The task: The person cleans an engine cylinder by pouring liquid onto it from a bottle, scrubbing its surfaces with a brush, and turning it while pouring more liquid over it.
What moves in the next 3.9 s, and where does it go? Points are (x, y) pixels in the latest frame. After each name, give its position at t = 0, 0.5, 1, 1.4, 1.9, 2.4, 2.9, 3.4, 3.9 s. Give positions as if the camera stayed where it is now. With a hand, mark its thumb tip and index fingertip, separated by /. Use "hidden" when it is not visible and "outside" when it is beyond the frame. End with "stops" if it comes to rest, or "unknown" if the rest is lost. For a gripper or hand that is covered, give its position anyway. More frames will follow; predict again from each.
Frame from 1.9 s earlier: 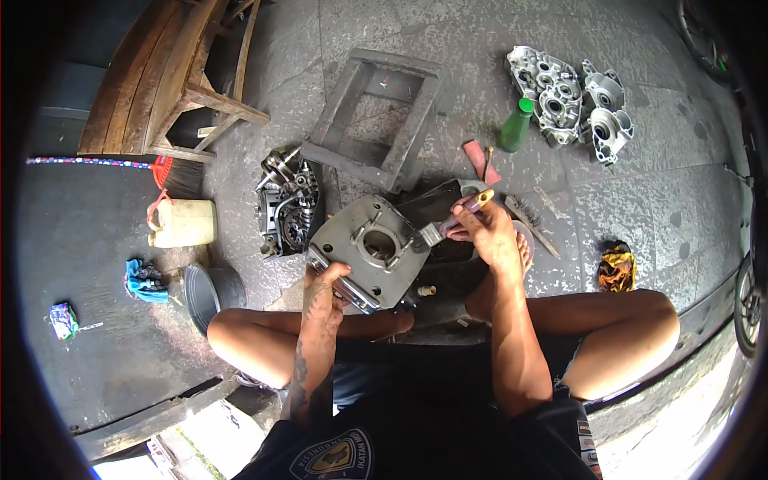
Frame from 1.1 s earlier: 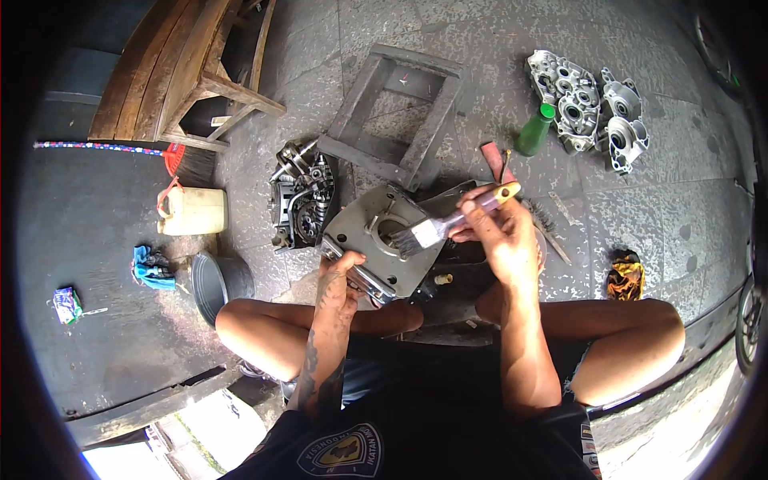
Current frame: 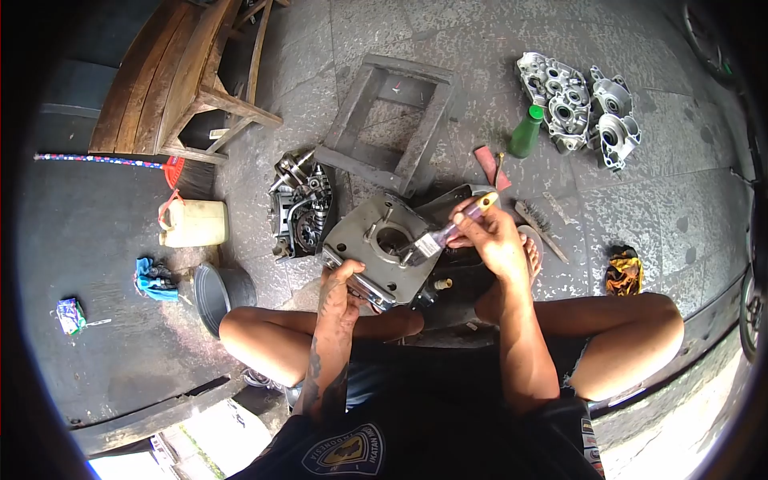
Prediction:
grey finned engine cylinder head: (382, 250) (389, 253) (393, 253) (392, 254) (395, 255) (403, 254) (392, 242) stops
paintbrush with yellow-tipped handle: (450, 229) (425, 208) (462, 210) (450, 192) (432, 191) (413, 196) (455, 250) (425, 180) (474, 191)
left hand: (358, 264)/(359, 251) (365, 268)/(359, 250) (371, 270)/(357, 245) (368, 272)/(355, 246) (372, 270)/(357, 243) (382, 269)/(364, 235) (368, 257)/(360, 233) (357, 262)/(351, 234) (354, 266)/(347, 235)
right hand: (460, 213)/(458, 212) (427, 205)/(430, 200) (469, 192)/(470, 196) (455, 185)/(457, 185) (444, 175)/(440, 176) (418, 175)/(417, 174) (460, 230)/(460, 229) (435, 177)/(439, 174) (485, 178)/(488, 172)

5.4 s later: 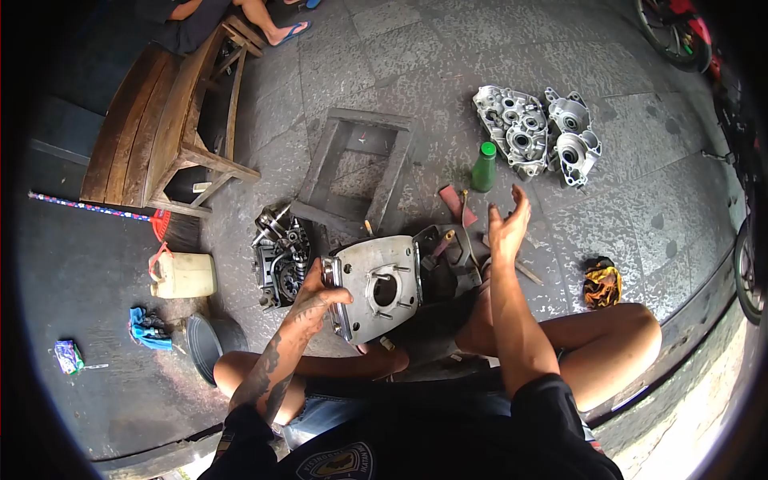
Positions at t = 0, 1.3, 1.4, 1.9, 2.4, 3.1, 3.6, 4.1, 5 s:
grey finned engine cylinder head: (374, 286) (370, 291) (369, 290) (369, 283) (365, 286) (370, 284) (368, 285) (361, 286) (355, 275)
green plastic bottle: (484, 168) (493, 191) (485, 211) (458, 277) (434, 256) (417, 271) (404, 290) (409, 293) (472, 259)
left hand: (348, 297)/(343, 264) (358, 296)/(369, 257) (359, 293)/(369, 256) (362, 284)/(373, 254) (359, 285)/(368, 256) (362, 284)/(369, 242) (362, 285)/(366, 234) (355, 288)/(363, 240) (349, 280)/(353, 235)
right hand: (491, 209)/(514, 188) (519, 231)/(512, 175) (518, 250)/(509, 193) (506, 299)/(499, 247) (490, 279)/(483, 230) (475, 289)/(460, 246) (460, 304)/(443, 266) (464, 311)/(448, 270) (519, 279)/(513, 242)

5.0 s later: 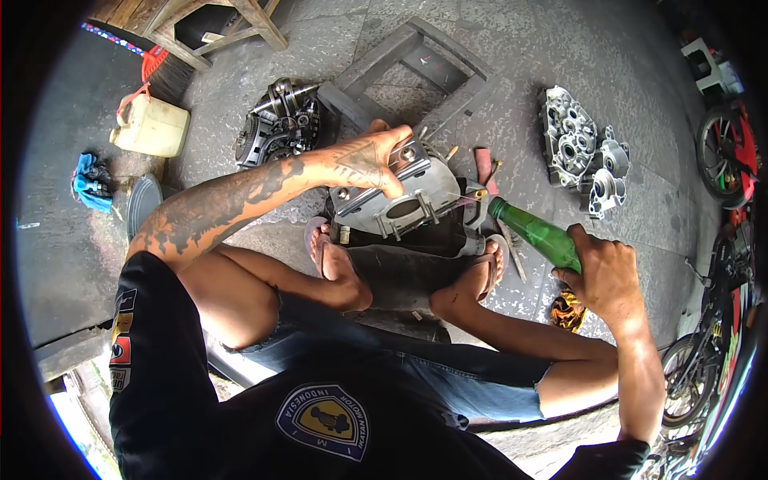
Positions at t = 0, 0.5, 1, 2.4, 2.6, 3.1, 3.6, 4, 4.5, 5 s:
grey finned engine cylinder head: (394, 192) (397, 190) (399, 188) (389, 186) (398, 186) (412, 193) (400, 193) (404, 190) stops
green plastic bottle: (540, 236) (529, 247) (514, 253) (496, 243) (508, 246) (525, 247) (518, 233) (518, 237) (530, 218) (532, 218)
left hand: (392, 195)/(406, 147) (396, 189)/(408, 148) (398, 190)/(411, 140) (392, 181)/(405, 147) (393, 175)/(403, 143) (389, 179)/(399, 151) (371, 176)/(375, 168) (373, 173)/(380, 158) (375, 178)/(380, 153) (376, 175)/(381, 151)
right hand: (562, 274)/(578, 240) (552, 282)/(566, 251) (536, 287)/(550, 255) (531, 286)/(542, 243) (538, 288)/(551, 251) (555, 282)/(567, 255) (538, 270)/(556, 243) (548, 269)/(559, 243) (564, 248)/(566, 218) (567, 246)/(571, 219)

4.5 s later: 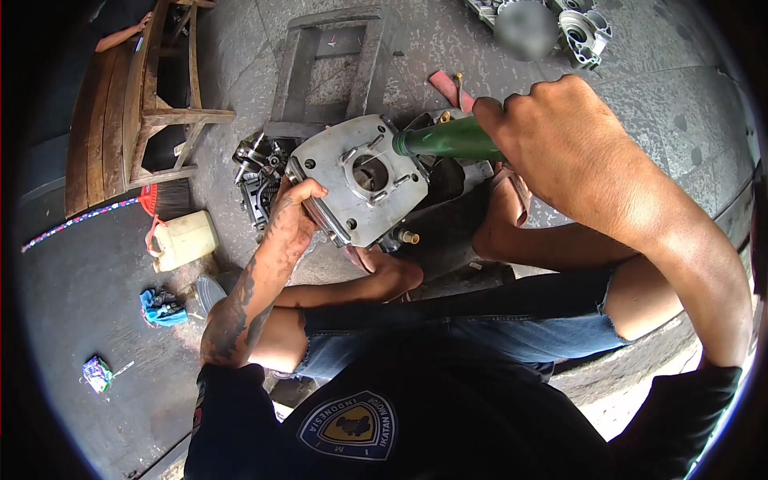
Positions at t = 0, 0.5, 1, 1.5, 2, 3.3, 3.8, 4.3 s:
grey finned engine cylinder head: (359, 179) (356, 177) (355, 174) (349, 168) (348, 165) (368, 180) (375, 169) (375, 173)
green plastic bottle: (458, 139) (460, 139) (437, 139) (424, 165) (437, 146) (484, 94) (483, 89) (481, 95)
left hand: (320, 190)/(321, 161) (318, 187)/(318, 159) (323, 184)/(317, 154) (319, 177)/(316, 146) (318, 173)/(316, 143) (330, 206)/(328, 153) (331, 208)/(342, 146) (334, 216)/(341, 155)
right hand: (528, 146)/(504, 110) (529, 142)/(509, 109) (519, 136)/(503, 102) (505, 171)/(504, 132) (511, 147)/(504, 110) (558, 112)/(536, 58) (551, 101)/(529, 60) (548, 97)/(531, 68)

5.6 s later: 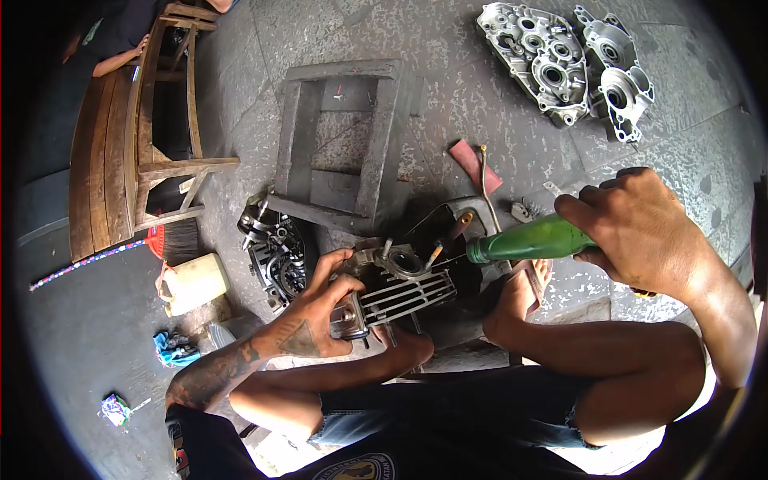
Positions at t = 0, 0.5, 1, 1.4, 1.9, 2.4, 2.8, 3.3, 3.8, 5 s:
grey finned engine cylinder head: (394, 294) (395, 287) (395, 280) (396, 282) (400, 277) (403, 277) (393, 272) (379, 274) (357, 265) (315, 271)
green plastic bottle: (533, 240) (499, 199) (446, 192) (447, 196) (495, 197) (520, 216) (535, 223) (580, 194) (584, 163) (567, 150)
left hand: (349, 341)/(362, 288) (357, 344)/(372, 290) (371, 337)/(385, 279) (372, 337)/(385, 279) (373, 337)/(386, 280) (355, 333)/(372, 279) (346, 327)/(355, 269) (340, 317)/(330, 240) (316, 311)/(298, 234) (270, 301)/(262, 264)
right hand: (594, 237)/(583, 210) (567, 213)/(544, 170) (512, 191)/(483, 157) (512, 194)/(485, 160) (558, 203)/(539, 166) (572, 220)/(558, 196) (566, 247)/(551, 201) (561, 206)/(578, 173) (561, 179)/(576, 143) (550, 169)/(562, 131)

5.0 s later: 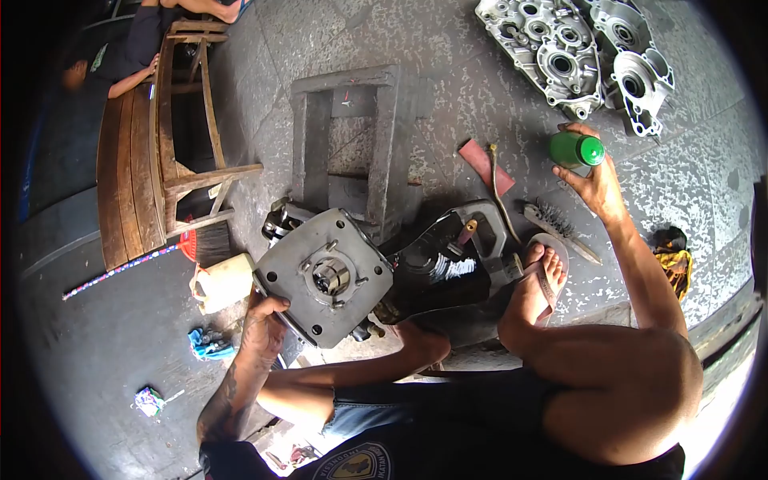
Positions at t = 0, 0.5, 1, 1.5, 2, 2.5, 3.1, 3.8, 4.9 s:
grey finned engine cylinder head: (324, 277) (322, 272) (321, 272) (320, 275) (306, 291) (306, 282) (334, 291) (331, 270) (311, 281)
green plastic bottle: (575, 150) (562, 132) (556, 122) (532, 129) (532, 129) (532, 129) (532, 129) (532, 129) (389, 348)
left hand: (281, 305)/(276, 271) (280, 288)/(282, 262) (281, 283)/(282, 253) (283, 270)/(286, 247) (284, 273)/(276, 252) (275, 303)/(266, 258) (302, 313)/(310, 279) (293, 288)/(281, 238) (294, 295)/(274, 236)
right hand: (559, 170)/(570, 128) (548, 156)/(560, 113) (538, 148)/(550, 105) (608, 163)/(611, 146) (339, 302)/(350, 278) (340, 257)/(361, 265) (341, 241)/(358, 237) (520, 194)/(587, 168) (503, 377)/(423, 330)

